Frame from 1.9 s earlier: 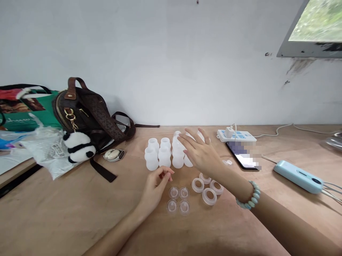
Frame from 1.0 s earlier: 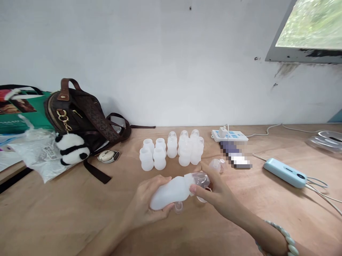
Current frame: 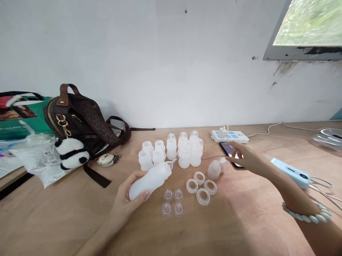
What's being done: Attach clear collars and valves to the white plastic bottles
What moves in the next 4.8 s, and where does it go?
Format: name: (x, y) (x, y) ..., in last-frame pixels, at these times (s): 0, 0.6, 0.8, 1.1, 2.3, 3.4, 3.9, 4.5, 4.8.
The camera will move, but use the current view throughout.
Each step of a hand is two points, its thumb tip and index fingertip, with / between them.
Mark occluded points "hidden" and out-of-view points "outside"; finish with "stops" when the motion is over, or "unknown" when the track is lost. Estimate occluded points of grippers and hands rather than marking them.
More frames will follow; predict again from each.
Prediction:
white plastic bottle: (149, 183) (175, 188) (174, 190) (167, 186) (168, 186) (171, 168) (171, 161) stops
clear screw collar: (166, 169) (192, 183) (193, 185) (189, 183) (191, 182) (181, 167) (174, 157) (181, 175) (182, 177)
clear nipple valve: (173, 163) (183, 173) (188, 177) (195, 184) (199, 180) hidden hidden (189, 174) (188, 176)
left hand: (150, 188)/(149, 180) (169, 189)/(174, 183) (174, 198)/(175, 182) (166, 193)/(167, 184) (168, 189)/(168, 181) (166, 178)/(166, 168) (163, 174)/(170, 174) (176, 177)/(181, 177) (187, 174)/(192, 176)
right hand: (224, 157)/(222, 148) (186, 175)/(190, 186) (188, 178)/(192, 188) (187, 198)/(186, 177) (192, 188)/(185, 177) (176, 176)/(177, 171) (170, 165)/(173, 160) (183, 183)/(182, 174) (185, 185)/(184, 178)

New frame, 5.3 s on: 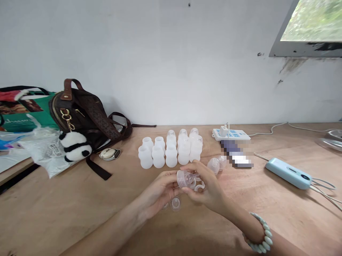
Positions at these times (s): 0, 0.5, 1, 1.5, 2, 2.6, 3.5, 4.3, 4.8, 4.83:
clear screw collar: (183, 179) (217, 149) (205, 160) (202, 165) (191, 189) (186, 188) hidden (187, 188) stops
clear nipple valve: (190, 180) (155, 176) (158, 187) (157, 188) stops
left hand: (189, 179)/(193, 181) (156, 174)/(153, 179) (160, 180)/(159, 188) (156, 178)/(159, 186) (156, 178)/(159, 182) (155, 178)/(159, 182) (155, 176)/(159, 178) (156, 180)/(165, 179) (150, 175)/(157, 175) (149, 175)/(156, 175)
right hand: (182, 187)/(182, 172) (220, 149)/(215, 144) (205, 165)/(202, 154) (203, 169)/(198, 158) (194, 195)/(185, 189) (187, 193)/(181, 188) (175, 190)/(176, 189) (182, 163)/(182, 163) (169, 136)/(173, 131) (170, 133)/(174, 129)

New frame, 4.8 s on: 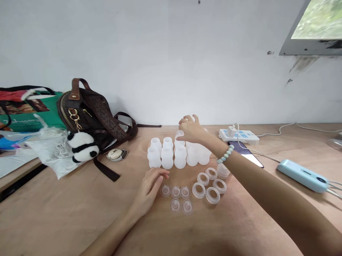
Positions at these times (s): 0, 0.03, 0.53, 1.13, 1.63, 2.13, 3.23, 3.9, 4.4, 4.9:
white plastic bottle: (180, 143) (180, 141) (183, 181) (154, 175) (172, 169) (177, 174) (186, 183) (169, 163) (183, 169) (183, 169)
clear dome cap: (180, 134) (181, 131) (213, 167) (268, 136) (236, 158) (236, 158) hidden hidden hidden hidden
clear screw collar: hidden hidden (203, 170) (171, 161) (188, 160) (193, 166) (205, 180) (220, 155) (204, 173) (208, 171)
clear nipple valve: hidden hidden hidden hidden hidden (201, 162) hidden (228, 157) (211, 171) (215, 169)
left hand: (161, 176)/(168, 177) (161, 176)/(167, 176) (185, 189)/(177, 171) (154, 170)/(153, 177) (172, 170)/(167, 167) (176, 177)/(174, 170) (186, 190)/(182, 177) (168, 167)/(175, 165) (184, 176)/(182, 175) unknown
right hand: (178, 136)/(182, 132) (179, 134)/(183, 129) (205, 161)/(209, 169) (252, 139)/(252, 139) (237, 144)/(235, 141) (237, 142)/(234, 144) (203, 175)/(198, 166) (217, 167)/(212, 150) (201, 179)/(198, 168) (205, 179)/(201, 167)

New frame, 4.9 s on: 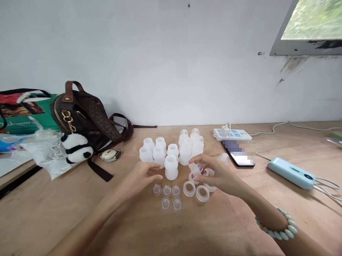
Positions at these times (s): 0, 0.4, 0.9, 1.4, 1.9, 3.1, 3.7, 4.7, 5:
white plastic bottle: (173, 150) (173, 146) (172, 142) stops
white plastic bottle: (171, 169) (173, 161) (172, 154) stops
clear screw collar: (195, 169) (197, 168) (195, 168) (187, 171) (187, 181) (194, 201) (190, 197) (192, 202) (192, 202)
clear nipple valve: (202, 168) (203, 166) (202, 166) (193, 170) (195, 180) (152, 201) stops
right hand: (192, 177)/(189, 166) (194, 174)/(191, 164) (193, 175)/(191, 165) (188, 178)/(189, 174) (182, 191)/(184, 172) (197, 212)/(191, 198) (194, 204)/(190, 193) (194, 146)/(189, 139) (188, 145)/(183, 140)

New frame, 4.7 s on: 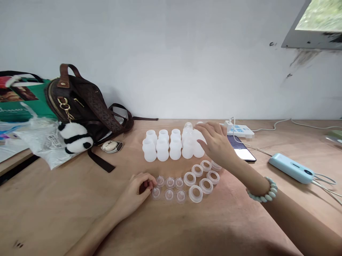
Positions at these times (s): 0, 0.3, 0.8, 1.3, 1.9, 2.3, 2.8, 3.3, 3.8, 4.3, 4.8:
white plastic bottle: (188, 148) (188, 148) (182, 173) (174, 194) (158, 181) (180, 172) (173, 168) (180, 179) (181, 178) (175, 166) (191, 153)
clear dome cap: (190, 135) (192, 135) (209, 149) (215, 180) (224, 155) (225, 154) hidden hidden hidden hidden hidden
clear screw collar: hidden hidden (202, 155) (201, 185) (179, 170) (199, 163) (193, 162) (199, 169) (200, 168) (202, 171) (202, 151)
clear nipple valve: hidden hidden hidden (214, 181) (190, 164) (195, 162) (202, 159) (206, 165) (206, 166) (207, 167) hidden
left hand: (149, 188)/(155, 188) (152, 199)/(156, 194) (169, 193)/(161, 163) (173, 205)/(169, 192) (160, 186)/(158, 180) (180, 182)/(179, 165) (174, 171)/(173, 170) (180, 186)/(181, 169) (181, 187)/(184, 167) (174, 172)/(176, 162) (167, 166)/(168, 156)
right hand: (199, 139)/(194, 131) (192, 138)/(188, 133) (211, 149)/(209, 142) (206, 175)/(212, 178) (218, 156)/(220, 144) (199, 156)/(196, 162) (193, 175)/(192, 155) (195, 165)/(194, 167) (198, 162)/(194, 165) (201, 167)/(196, 158) (193, 149)/(201, 156)

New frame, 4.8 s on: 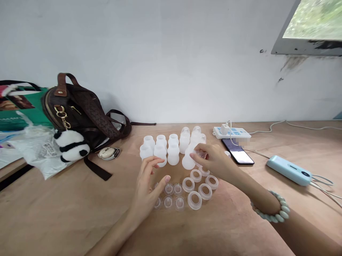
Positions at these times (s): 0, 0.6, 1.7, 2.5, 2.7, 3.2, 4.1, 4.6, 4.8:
white plastic bottle: (184, 143) (184, 143) (184, 143) (184, 143) (184, 143) (184, 143) (186, 131) (161, 176) (168, 199)
clear dome cap: (185, 131) (185, 131) (185, 131) (185, 131) (185, 131) (185, 131) (192, 119) (196, 169) (199, 193)
clear screw collar: (199, 156) (194, 149) (179, 196) (211, 165) (199, 176) (195, 187) stops
clear screw collar: hidden hidden hidden hidden hidden hidden hidden (186, 169) (190, 193)
clear nipple valve: hidden hidden (185, 195) (149, 194) (149, 192) (150, 193) (150, 193) hidden hidden
clear nipple valve: hidden hidden hidden hidden hidden hidden hidden (195, 168) (199, 193)
left hand: (165, 173)/(166, 162) (163, 173)/(166, 166) (184, 190)/(187, 197) (147, 185)/(143, 195) (148, 183)/(146, 190) (147, 174)/(147, 177) (151, 163)/(153, 164) (165, 182)/(154, 160) (171, 204)/(163, 177)
right hand: (191, 154)/(198, 161) (184, 152)/(189, 147) (175, 212)/(174, 188) (210, 169)/(203, 159) (201, 180)/(193, 174) (196, 189)/(190, 180) (187, 121)/(189, 118) (194, 161)/(195, 165) (195, 188)/(201, 189)

